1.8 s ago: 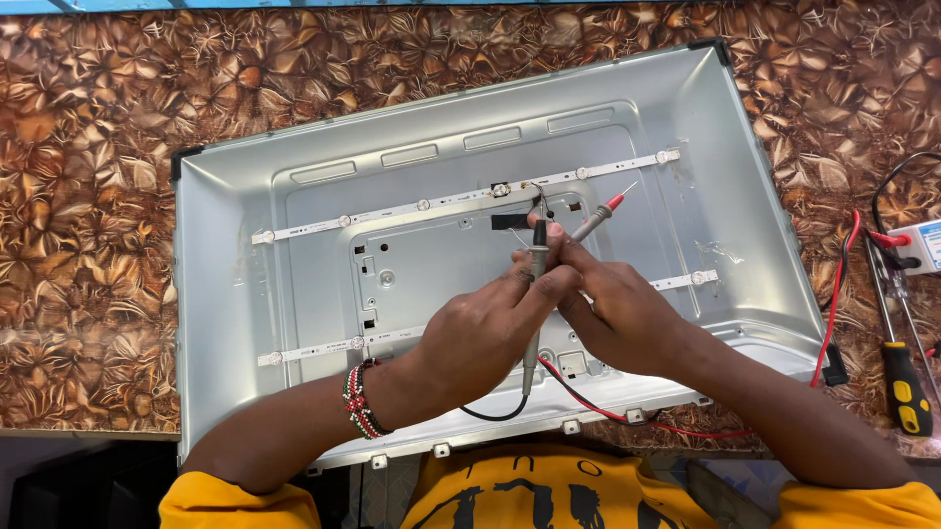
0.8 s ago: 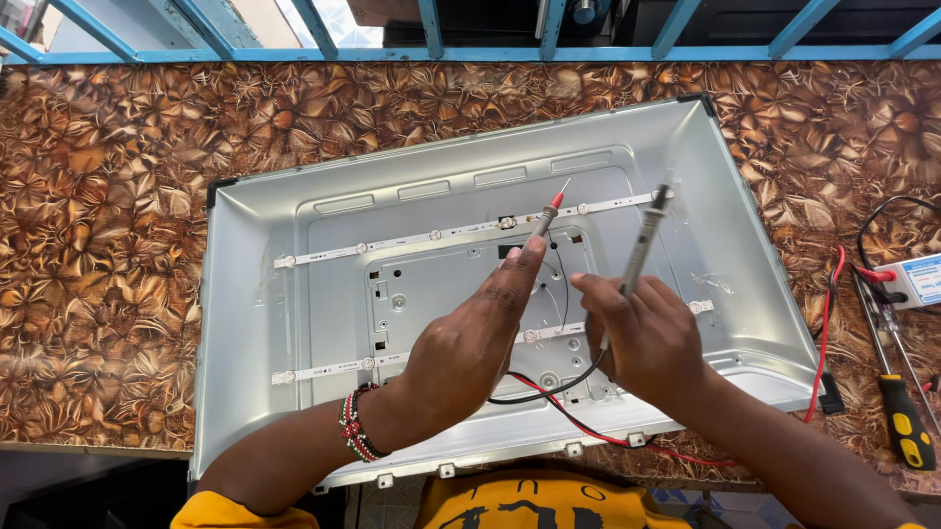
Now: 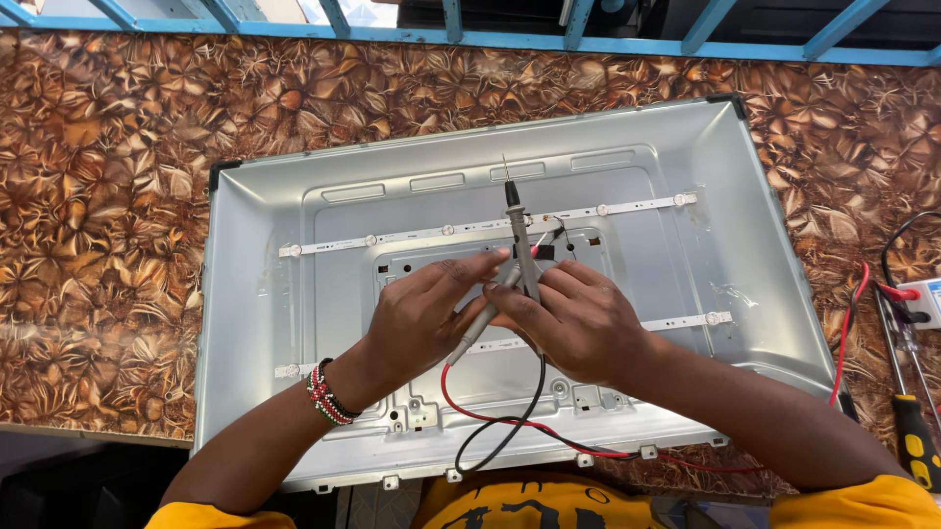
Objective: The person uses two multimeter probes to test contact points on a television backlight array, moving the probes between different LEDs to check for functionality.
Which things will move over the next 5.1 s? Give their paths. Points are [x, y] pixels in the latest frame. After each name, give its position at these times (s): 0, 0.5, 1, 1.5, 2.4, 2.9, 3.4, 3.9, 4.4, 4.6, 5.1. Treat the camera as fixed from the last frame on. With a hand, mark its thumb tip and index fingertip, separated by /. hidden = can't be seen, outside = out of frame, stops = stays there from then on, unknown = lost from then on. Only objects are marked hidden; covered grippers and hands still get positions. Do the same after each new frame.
red-tipped grey test probe with red lead: [494, 306] [407, 248] [391, 244] [392, 267] [393, 263] [393, 264] [393, 263] [392, 263] [294, 310] [262, 318] [263, 307]
black-tipped grey test probe with black lead: [525, 259] [547, 229] [522, 248] [506, 257] [505, 256] [506, 256] [505, 254] [505, 255] [427, 264] [365, 264] [321, 263]
left hand: [496, 295]/[507, 261] [425, 235]/[429, 214] [410, 234]/[416, 215] [410, 259]/[414, 237] [410, 254]/[416, 234] [410, 255]/[416, 235] [410, 255]/[417, 235] [410, 255]/[416, 235] [304, 301]/[297, 276] [271, 308]/[265, 285] [271, 307]/[263, 274]
right hand: [500, 312]/[483, 291] [529, 292]/[528, 227] [503, 239]/[496, 226] [489, 252]/[481, 238] [491, 251]/[482, 236] [491, 251]/[482, 236] [492, 250]/[482, 236] [492, 249]/[482, 236] [409, 261]/[398, 249] [348, 263]/[334, 257] [316, 266]/[300, 251]

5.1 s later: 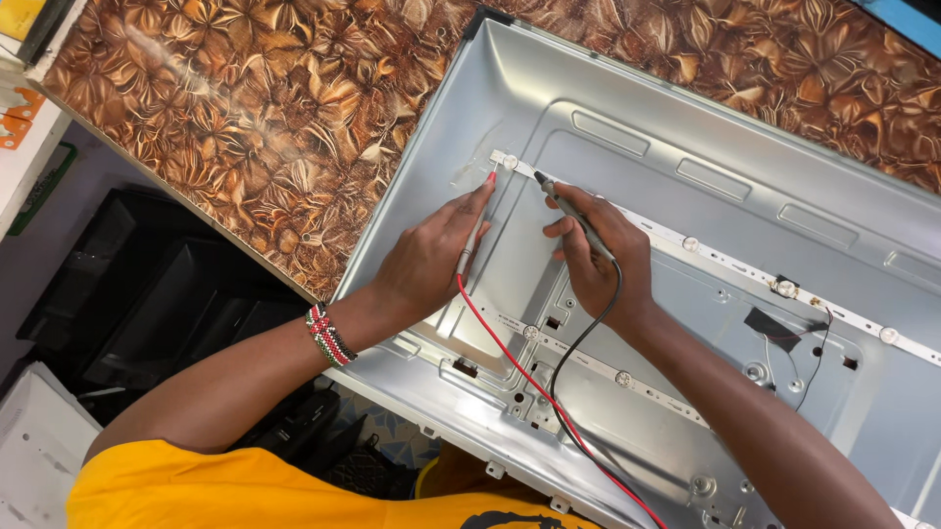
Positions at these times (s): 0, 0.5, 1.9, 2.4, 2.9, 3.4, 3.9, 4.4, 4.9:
red-tipped grey test probe with red lead: [476, 223] [477, 219] [479, 218] [479, 217] [478, 218] [479, 218] [478, 218] [478, 218] [516, 245]
black-tipped grey test probe with black lead: [575, 219] [575, 222] [571, 219] [572, 218] [572, 219] [573, 220] [573, 220] [598, 220] [673, 269]
left hand: [486, 229]/[495, 186] [491, 223]/[497, 178] [489, 223]/[501, 181] [487, 222]/[500, 180] [488, 222]/[501, 180] [487, 221]/[500, 179] [486, 222]/[500, 178] [487, 223]/[498, 178] [525, 247]/[541, 200]
right hand: [570, 220]/[557, 188] [571, 221]/[557, 192] [567, 221]/[554, 187] [566, 220]/[554, 186] [566, 219]/[553, 187] [567, 219]/[553, 187] [569, 219]/[555, 186] [597, 218]/[581, 186] [660, 265]/[653, 237]

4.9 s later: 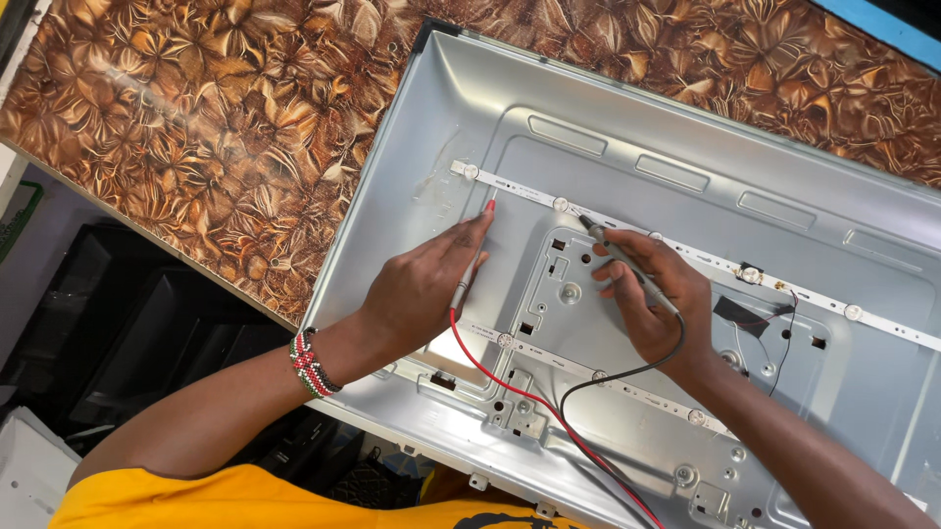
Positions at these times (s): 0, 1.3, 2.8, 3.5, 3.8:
red-tipped grey test probe with red lead: [472, 256] [426, 217] [425, 216] [510, 239] [509, 240]
black-tipped grey test probe with black lead: [629, 266] [544, 174] [578, 177] [667, 221] [663, 225]
left hand: [482, 257]/[492, 209] [446, 210]/[452, 172] [446, 210]/[453, 168] [524, 244]/[548, 206] [523, 243]/[546, 206]
right hand: [617, 263]/[608, 235] [524, 161]/[517, 168] [555, 162]/[545, 170] [653, 208]/[635, 206] [650, 212]/[632, 207]

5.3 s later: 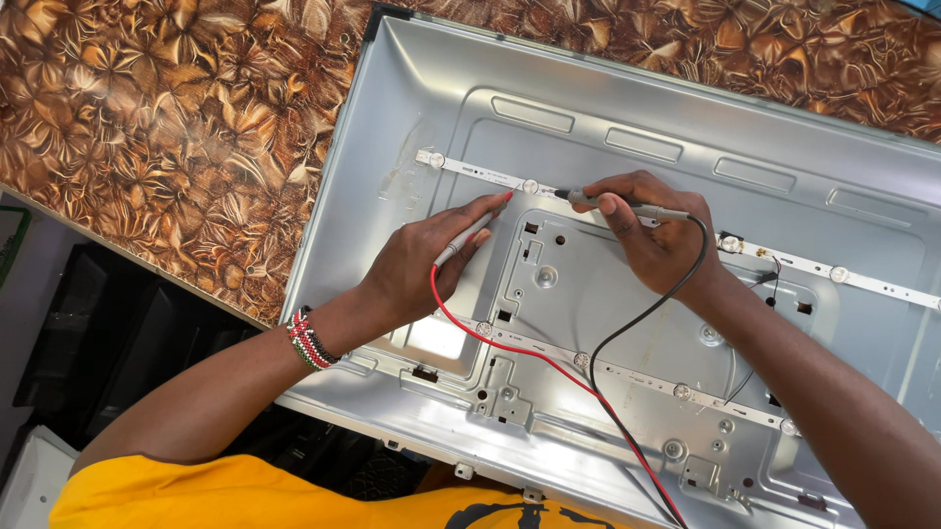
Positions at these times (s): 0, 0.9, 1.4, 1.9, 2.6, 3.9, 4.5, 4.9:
red-tipped grey test probe with red lead: [469, 232] [595, 260] [590, 250] [591, 249] [592, 249] [669, 281] [697, 280] [698, 281]
black-tipped grey test probe with black lead: [622, 206] [788, 276] [745, 254] [742, 257] [741, 256] [893, 290] [868, 318] [863, 316]
left hand: [484, 236]/[506, 195] [609, 269]/[638, 233] [602, 259]/[630, 222] [604, 256]/[633, 221] [606, 255]/[635, 220] [678, 288]/[719, 255] [708, 289]/[746, 254] [707, 291]/[747, 256]
right hand: [605, 195]/[590, 191] [762, 267]/[765, 242] [719, 247]/[719, 223] [714, 250]/[713, 226] [715, 254]/[713, 234] [850, 280]/[857, 261] [839, 305]/[841, 281] [834, 303]/[836, 277]

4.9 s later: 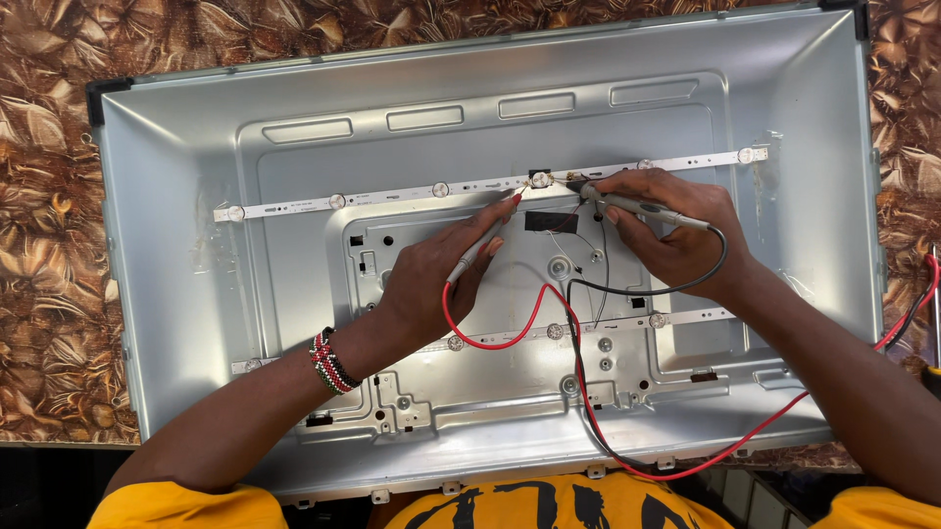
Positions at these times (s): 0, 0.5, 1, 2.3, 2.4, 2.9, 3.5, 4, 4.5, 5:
red-tipped grey test probe with red lead: [482, 240] [482, 241] [500, 243] [611, 221] [612, 221] [612, 219] [615, 219] [631, 218] [742, 201] [726, 197]
black-tipped grey test probe with black lead: [638, 206] [638, 206] [708, 193] [756, 216] [758, 216] [756, 217] [753, 218] [807, 221] [859, 215] [854, 216]
left hand: [494, 245]/[512, 197] [496, 244]/[514, 197] [513, 247]/[531, 202] [623, 226]/[643, 181] [622, 225]/[642, 181] [622, 225]/[643, 183] [626, 225]/[649, 182] [645, 226]/[670, 179] [758, 209]/[781, 162] [745, 202]/[762, 167]
right hand: [614, 204]/[602, 180] [615, 202]/[602, 178] [674, 195]/[673, 170] [744, 210]/[736, 182] [745, 211]/[737, 183] [741, 210]/[732, 184] [739, 209]/[727, 181] [785, 217]/[780, 180] [847, 214]/[842, 180] [843, 213]/[836, 182]

